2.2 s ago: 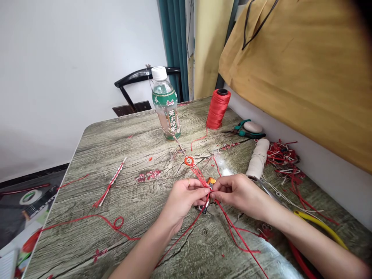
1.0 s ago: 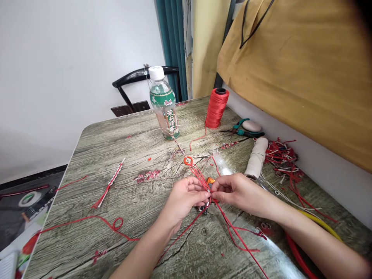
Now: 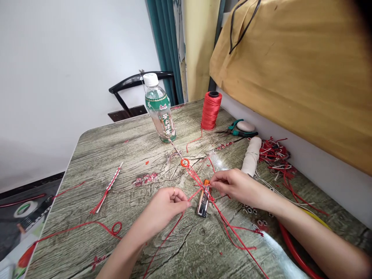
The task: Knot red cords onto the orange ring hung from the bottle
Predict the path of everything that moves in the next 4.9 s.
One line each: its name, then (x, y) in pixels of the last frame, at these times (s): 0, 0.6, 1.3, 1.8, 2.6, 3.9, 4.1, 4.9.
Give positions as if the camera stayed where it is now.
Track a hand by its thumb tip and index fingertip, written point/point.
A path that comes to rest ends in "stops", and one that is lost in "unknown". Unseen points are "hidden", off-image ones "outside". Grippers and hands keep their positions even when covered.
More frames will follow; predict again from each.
red knotting cord: (195, 195) (182, 185) (182, 184) (182, 182) (178, 186) stops
left hand: (192, 203)/(190, 207) (170, 193)/(168, 198) (185, 167)/(184, 168) (186, 170)/(188, 174) (178, 193)/(183, 194) (184, 192)/(185, 188) (172, 204)/(170, 198) (129, 270)/(134, 273)
right hand: (214, 184)/(213, 192) (216, 172)/(216, 177) (197, 164)/(196, 168) (192, 163)/(193, 168) (208, 172)/(211, 180) (218, 179)/(218, 180) (228, 178)/(225, 177) (249, 182)/(239, 185)

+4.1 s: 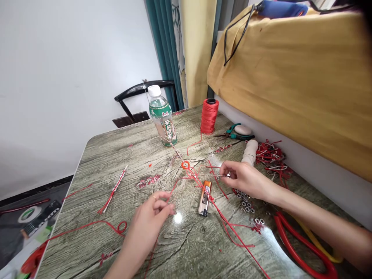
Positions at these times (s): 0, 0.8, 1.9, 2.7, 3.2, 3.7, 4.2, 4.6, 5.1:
thin white cord: (195, 176) (196, 178) (200, 188) (197, 182) (198, 183) (197, 178) (199, 187) stops
left hand: (173, 203)/(172, 197) (136, 260)/(140, 263) (197, 200)/(198, 197) (196, 190)/(197, 188) (199, 190)/(197, 183) (191, 187)/(192, 189) (198, 188)/(196, 185) stops
right hand: (225, 178)/(223, 177) (245, 181)/(236, 184) (216, 185)/(214, 192) (205, 183)/(201, 169) (201, 185)/(201, 187) (211, 168)/(213, 166) (205, 186)/(204, 191) stops

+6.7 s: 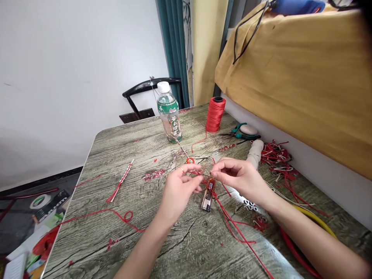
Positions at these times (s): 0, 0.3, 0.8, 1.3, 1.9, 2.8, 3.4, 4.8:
left hand: (204, 177)/(201, 167) (199, 179)/(200, 178) (204, 178)/(203, 180) (204, 178)/(203, 180) (205, 178)/(201, 183) (155, 176)/(158, 176) (142, 191)/(145, 200) (189, 170)/(191, 168)
right hand: (213, 174)/(211, 177) (218, 166)/(211, 166) (211, 176)/(209, 177) (209, 178)/(204, 177) (208, 178)/(204, 180) (229, 156)/(229, 156) (233, 151)/(232, 153) (204, 169)/(203, 172)

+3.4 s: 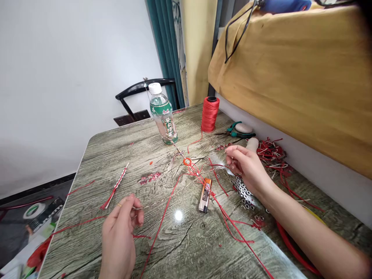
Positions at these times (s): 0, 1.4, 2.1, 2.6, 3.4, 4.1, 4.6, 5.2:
red knotting cord: (179, 177) (188, 177) (189, 180) (189, 179) (188, 181) (190, 173) stops
left hand: (136, 196)/(139, 205) (184, 171)/(187, 170) (186, 177)/(189, 178) (190, 176)/(189, 174) (177, 194)/(186, 195) (193, 178)/(186, 170) (195, 187)/(193, 178) (194, 183)/(191, 178)
right hand: (228, 151)/(227, 153) (200, 170)/(199, 173) (198, 165)/(195, 168) (206, 163)/(198, 165) (213, 159)/(205, 159) (211, 161)/(204, 162) (211, 161)/(204, 161) (211, 156)/(211, 151)

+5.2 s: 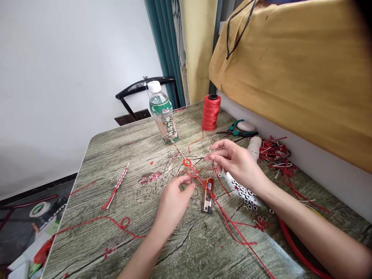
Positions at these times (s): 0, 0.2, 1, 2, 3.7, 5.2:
left hand: (195, 184)/(192, 178) (193, 175)/(191, 173) (198, 172)/(197, 173) stops
right hand: (213, 156)/(213, 151) (208, 161)/(208, 164) (194, 167)/(194, 172) (200, 162)/(194, 163) (226, 178)/(221, 177) (214, 170)/(203, 160)

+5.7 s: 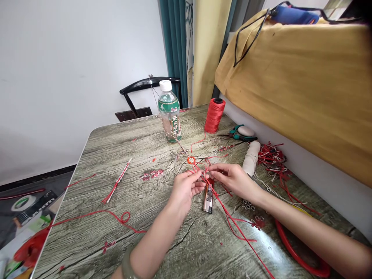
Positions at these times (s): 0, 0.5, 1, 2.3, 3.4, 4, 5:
red knotting cord: (203, 172) (204, 175) (202, 174) (193, 168) (195, 169) stops
left hand: (203, 173)/(203, 173) (203, 175)/(203, 175) (202, 176)/(202, 176) (175, 167)/(178, 170) (196, 171)/(193, 170) (196, 171)/(195, 170) (199, 174)/(195, 166)
right hand: (213, 172)/(206, 173) (220, 184)/(213, 185) (211, 173)/(204, 173) (211, 160)/(208, 164) (199, 170)/(194, 171) (201, 169)/(196, 171) (199, 173)/(195, 176)

